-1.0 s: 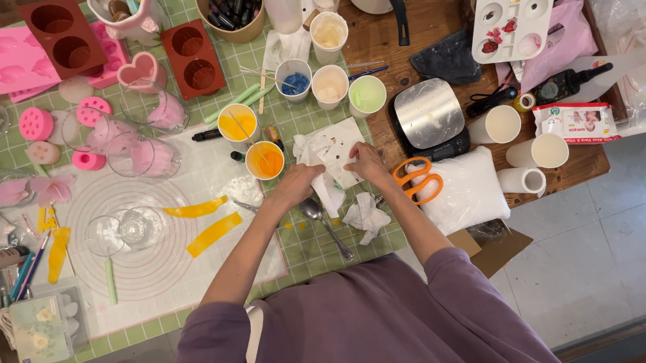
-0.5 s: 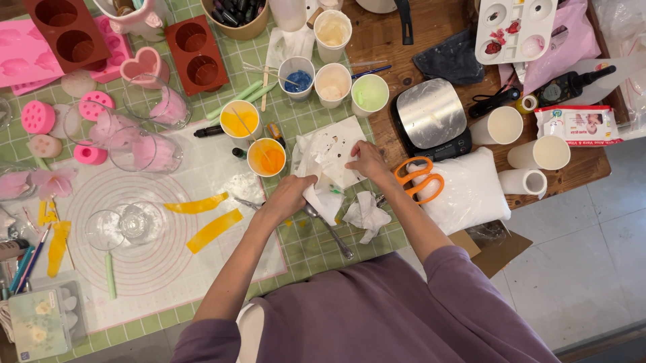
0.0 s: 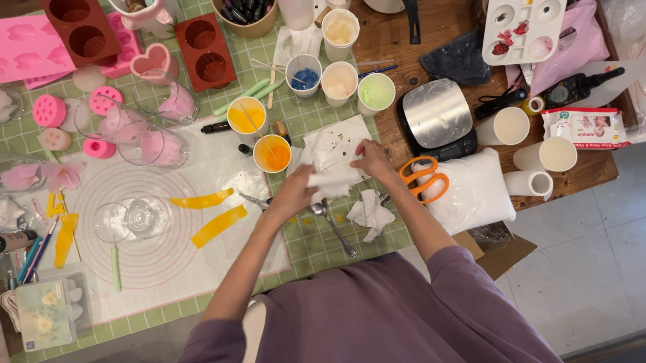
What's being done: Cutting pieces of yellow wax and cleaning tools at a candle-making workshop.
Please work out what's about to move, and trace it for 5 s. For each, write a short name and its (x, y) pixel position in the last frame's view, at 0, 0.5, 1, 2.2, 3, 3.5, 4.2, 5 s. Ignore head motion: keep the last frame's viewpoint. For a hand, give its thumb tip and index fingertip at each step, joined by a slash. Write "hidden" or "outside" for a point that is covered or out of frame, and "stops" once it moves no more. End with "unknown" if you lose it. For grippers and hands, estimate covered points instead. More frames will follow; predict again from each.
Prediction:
white wet wipe with green stains: (332, 184) (337, 186) (335, 199) (332, 153) (344, 185) (327, 178) (340, 179) (319, 189)
left hand: (317, 190)/(317, 175) (319, 179)/(322, 179) (314, 208)/(320, 202) (331, 151)/(332, 150) (335, 191)/(334, 179) (312, 184)/(310, 161) (332, 189)/(331, 170) (315, 194)/(302, 176)
right hand: (351, 165)/(361, 154) (350, 164)/(359, 152) (351, 165)/(360, 154) (352, 165)/(362, 153) (353, 165)/(363, 153) (355, 164)/(365, 153) (354, 163)/(364, 151) (367, 214)/(365, 196)

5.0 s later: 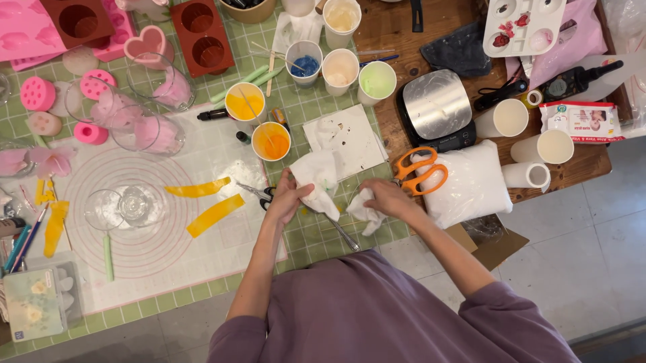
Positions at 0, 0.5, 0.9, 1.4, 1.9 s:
white wet wipe with green stains: (317, 182) (353, 196) (366, 195) stops
crumpled white tissue: (365, 210) (369, 219) (388, 219) stops
metal spoon: (337, 226) (337, 226) (337, 226) (326, 211) (329, 204)
left hand: (312, 186)/(300, 167) (350, 200)/(338, 185) (305, 199)/(297, 193) (304, 188)/(304, 188) (307, 172)/(310, 177)
right hand: (364, 207)/(362, 189) (364, 192)/(366, 176) (347, 215)/(344, 195) (329, 224)/(338, 216) (332, 206)/(327, 218)

